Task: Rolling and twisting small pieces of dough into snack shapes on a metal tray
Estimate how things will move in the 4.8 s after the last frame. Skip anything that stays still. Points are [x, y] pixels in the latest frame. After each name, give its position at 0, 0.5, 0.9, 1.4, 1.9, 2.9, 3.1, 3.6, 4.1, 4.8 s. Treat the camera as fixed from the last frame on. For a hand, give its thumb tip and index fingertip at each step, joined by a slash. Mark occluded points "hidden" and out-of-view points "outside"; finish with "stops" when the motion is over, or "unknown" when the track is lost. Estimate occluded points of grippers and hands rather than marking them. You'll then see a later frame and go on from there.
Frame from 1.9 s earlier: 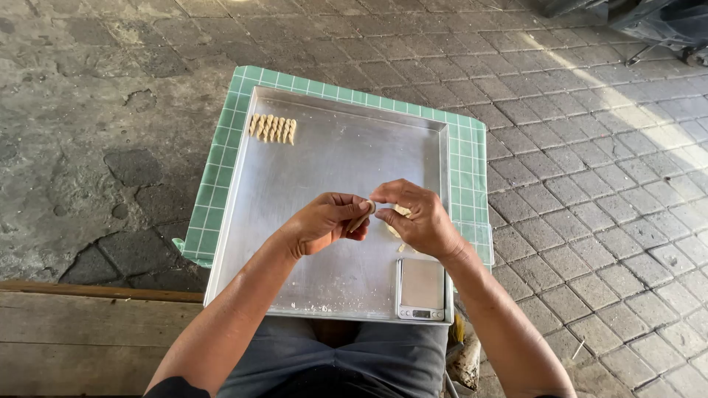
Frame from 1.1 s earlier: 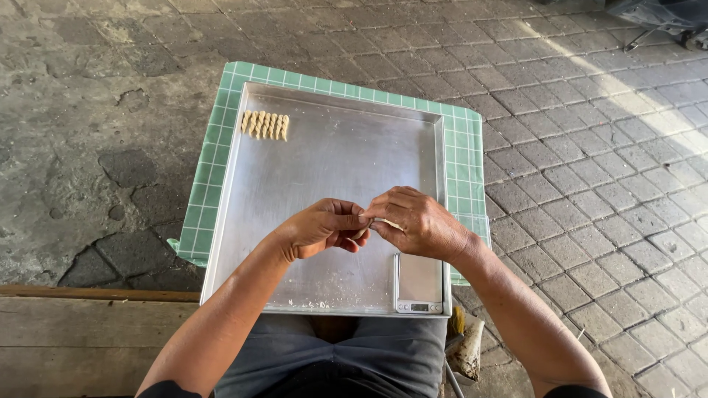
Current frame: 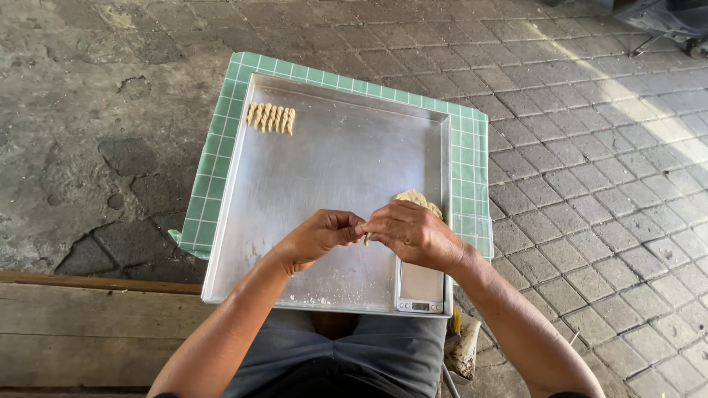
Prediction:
twisted dough strand: [366, 235] [359, 233] [356, 229] [349, 231] [345, 229] [352, 224] [349, 223] stops
left hand: [369, 228]/[365, 236] [365, 234]/[368, 234] [358, 230]/[364, 225] [349, 235]/[361, 215] [352, 232]/[351, 224] [352, 216]/[355, 225] [349, 217]/[351, 224] [346, 216]/[351, 223] [346, 217]/[350, 218] [350, 223]/[355, 219]
right hand: [370, 234]/[365, 233] [364, 234]/[365, 233] [363, 222]/[358, 212] [350, 234]/[351, 225] [346, 230]/[347, 222] [340, 229]/[352, 217] [344, 225]/[351, 218] stops

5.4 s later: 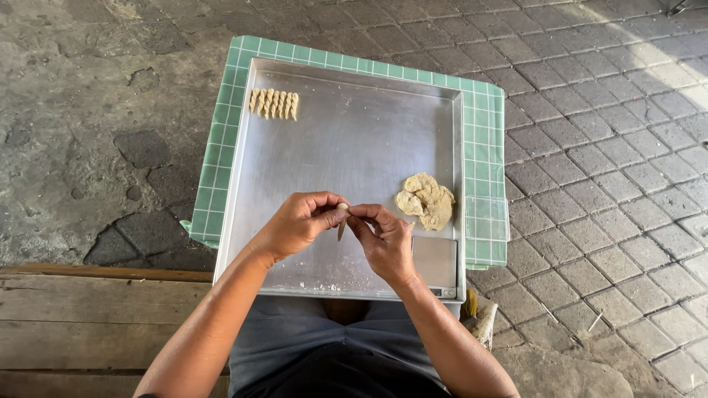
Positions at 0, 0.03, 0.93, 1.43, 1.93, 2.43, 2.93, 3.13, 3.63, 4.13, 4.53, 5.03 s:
left hand: [348, 211]/[355, 210] [349, 211]/[355, 210] [343, 203]/[349, 196] [340, 206]/[348, 198] [340, 207]/[345, 201] [339, 203]/[343, 196] [338, 203]/[345, 199] [337, 202]/[343, 198] [337, 202]/[338, 195] [334, 200]/[335, 192] [335, 201]/[338, 193] [329, 198]/[330, 195]
right hand: [350, 219]/[352, 214] [350, 219]/[353, 214] [343, 219]/[342, 212] [342, 219]/[340, 212] [339, 221]/[339, 218] [337, 221]/[340, 217] [335, 221]/[340, 217] [334, 221]/[339, 217] [329, 225]/[335, 215] [340, 221]/[337, 212] [337, 221]/[340, 216] [323, 232]/[337, 216]

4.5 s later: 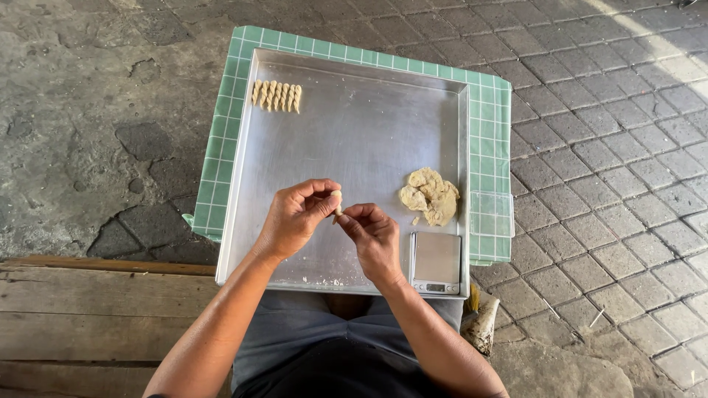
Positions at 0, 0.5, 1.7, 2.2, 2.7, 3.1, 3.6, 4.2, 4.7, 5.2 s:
twisted dough strand: [337, 206] [334, 207] [334, 205] [337, 204] [338, 204] [334, 202] [332, 211] [342, 224] [330, 204] [303, 126]
left hand: [337, 196]/[340, 189] [331, 194]/[332, 191] [328, 193]/[330, 194] [327, 193]/[331, 192] [325, 197]/[326, 189] [324, 199]/[326, 191] [326, 205]/[325, 191] [349, 229]/[344, 209] [338, 220]/[334, 210] [313, 150]/[311, 148]
right hand: [339, 217]/[342, 212] [325, 228]/[339, 211] [337, 221]/[344, 213] [342, 212]/[347, 209] [346, 215]/[349, 207] [353, 213]/[344, 220] [371, 216]/[347, 216] [350, 216]/[345, 220] [338, 207]/[338, 204] [312, 129]/[315, 128]

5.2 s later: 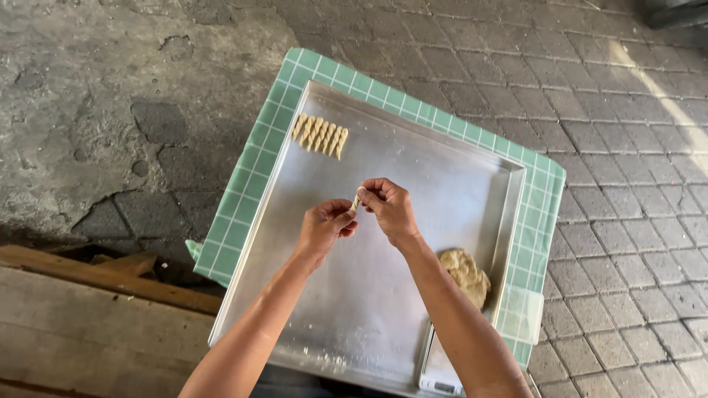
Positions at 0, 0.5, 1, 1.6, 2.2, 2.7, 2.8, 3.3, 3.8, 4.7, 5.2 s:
twisted dough strand: [356, 202] [354, 155] [356, 144] [360, 144] [358, 139] [356, 140] [356, 140] [357, 147] stops
left hand: [354, 213]/[352, 207] [355, 166]/[352, 164] [351, 171]/[347, 162] [357, 166]/[351, 164] [353, 165]/[350, 164] [349, 163]/[347, 165] [349, 164]/[346, 167] [346, 182]/[344, 183] [365, 286]/[361, 283] [441, 298]/[449, 287] [440, 279]/[442, 275]
right hand: [359, 191]/[362, 189] [356, 146]/[359, 142] [371, 142]/[371, 136] [365, 145]/[360, 136] [363, 139]/[360, 131] [362, 138]/[362, 131] [363, 138]/[363, 131] [367, 169]/[371, 166] [413, 281]/[418, 270] [452, 294]/[454, 277] [456, 287]/[454, 278]

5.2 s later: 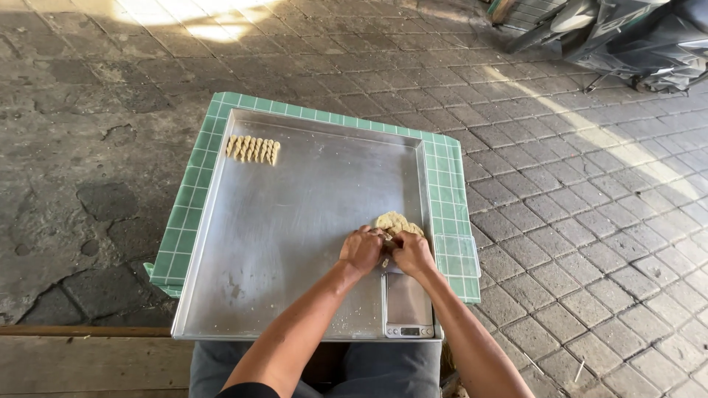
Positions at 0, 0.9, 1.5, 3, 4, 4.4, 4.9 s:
small dough piece: hidden hidden [416, 254] hidden hidden [323, 285] [327, 289]
left hand: [379, 247]/[380, 245] [388, 250]/[392, 239] [388, 244]/[388, 242] [328, 279]/[332, 273] [326, 277]/[332, 280] [322, 281]/[326, 278] [326, 282]/[331, 291]
right hand: [394, 249]/[391, 244] [394, 245]/[391, 242] [419, 254]/[416, 263] [328, 284]/[322, 273] [333, 283]/[325, 282] [325, 289]/[325, 275] [381, 245]/[382, 247]

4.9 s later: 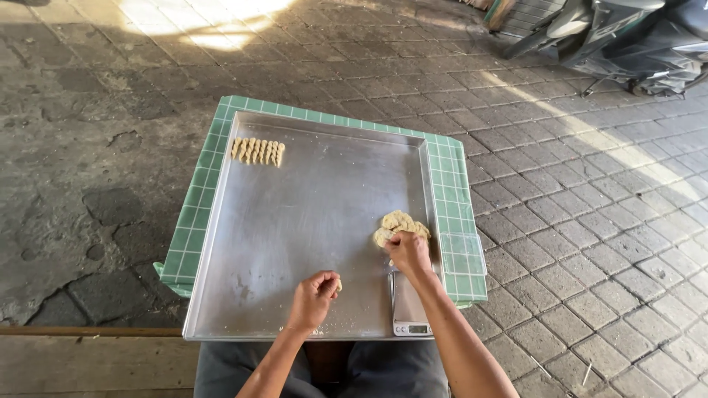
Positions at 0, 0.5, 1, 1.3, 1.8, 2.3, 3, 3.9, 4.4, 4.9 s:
left hand: [335, 280]/[341, 288] [337, 280]/[342, 283] [339, 282]/[343, 280] [337, 281]/[339, 277] [337, 276]/[340, 270] [335, 274]/[335, 274] [334, 283]/[342, 276] [338, 278]/[345, 275] [332, 272]/[337, 280] [341, 279]/[347, 281]
right hand: [388, 244]/[389, 246] [396, 253]/[402, 255] [408, 254]/[400, 240] [408, 237]/[405, 226] [333, 281]/[335, 273] [338, 280]/[336, 279] stops

